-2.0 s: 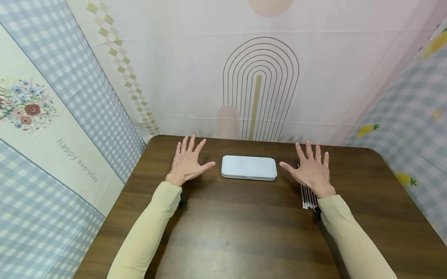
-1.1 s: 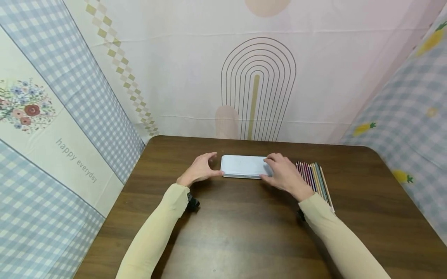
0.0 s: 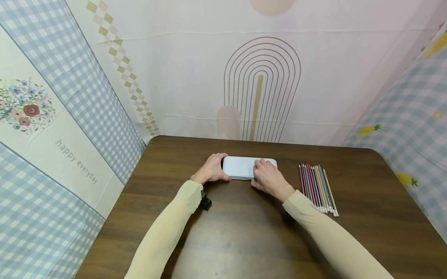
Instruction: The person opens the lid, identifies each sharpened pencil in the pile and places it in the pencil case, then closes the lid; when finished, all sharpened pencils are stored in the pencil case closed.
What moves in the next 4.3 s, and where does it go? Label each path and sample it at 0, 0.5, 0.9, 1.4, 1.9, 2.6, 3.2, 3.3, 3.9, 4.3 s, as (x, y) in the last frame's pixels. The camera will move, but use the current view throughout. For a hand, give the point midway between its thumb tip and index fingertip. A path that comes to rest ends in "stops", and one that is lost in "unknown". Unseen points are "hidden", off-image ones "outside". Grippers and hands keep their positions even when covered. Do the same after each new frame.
right hand: (257, 176) (258, 176) (257, 169) (257, 152) (258, 143) (268, 147) (307, 170) (313, 174) (333, 194) (334, 195)

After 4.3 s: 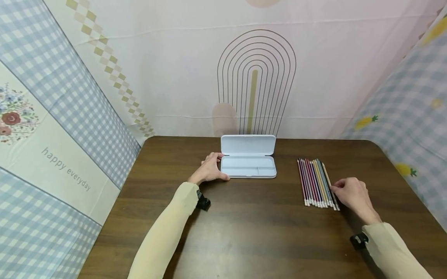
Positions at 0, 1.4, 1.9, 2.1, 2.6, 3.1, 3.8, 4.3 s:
yellow pencil: (331, 186) (320, 168) (294, 163) (282, 162) (256, 161) (247, 163) stops
right hand: (334, 187) (335, 176) (307, 167) (293, 165) (268, 162) (258, 163) stops

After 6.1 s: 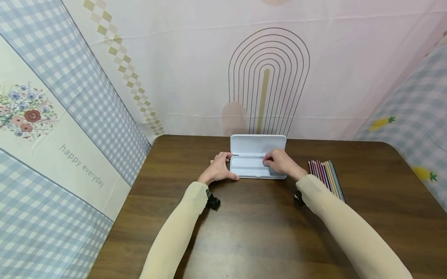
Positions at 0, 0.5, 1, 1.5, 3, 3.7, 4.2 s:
gray-brown pencil: (339, 184) (339, 184) (339, 184) (339, 184) (339, 184) (341, 182) (345, 176)
right hand: (265, 163) (272, 158) (294, 164) (318, 175) (340, 191) stops

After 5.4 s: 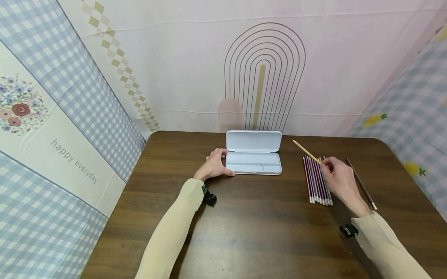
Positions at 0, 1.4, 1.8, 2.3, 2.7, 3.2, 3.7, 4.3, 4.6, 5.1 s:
yellow pencil: (311, 156) (258, 160) (254, 161) stops
right hand: (323, 164) (267, 160) (264, 160) (262, 160) (262, 161) (262, 161) (262, 161) (262, 158) (267, 159) (284, 163)

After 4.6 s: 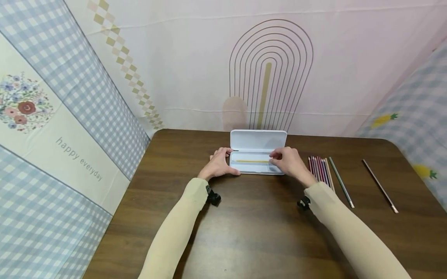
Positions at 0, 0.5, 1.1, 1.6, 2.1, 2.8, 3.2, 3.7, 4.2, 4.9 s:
dark blue pencil: (328, 179) (328, 179) (328, 179) (328, 179) (329, 181) (333, 180) (337, 179) (339, 179) (341, 172) (329, 164)
teal green pencil: (342, 182) (342, 182) (342, 182) (342, 182) (342, 182) (342, 182) (342, 182) (340, 171) (332, 178) (332, 178)
right hand: (272, 159) (288, 163) (314, 173) (328, 184) (333, 187) (338, 193) (337, 192) (341, 189) (348, 182) (340, 174)

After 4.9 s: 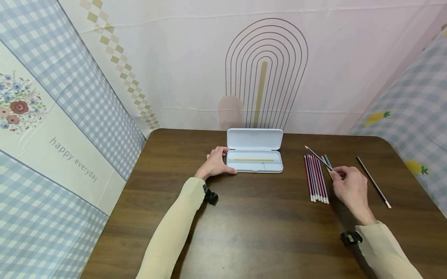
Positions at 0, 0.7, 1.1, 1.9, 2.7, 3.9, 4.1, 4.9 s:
dark blue pencil: (324, 162) (289, 161) (270, 158) (254, 157) stops
right hand: (335, 171) (299, 164) (280, 159) (263, 156) (261, 156) (262, 154) (262, 154) (282, 165)

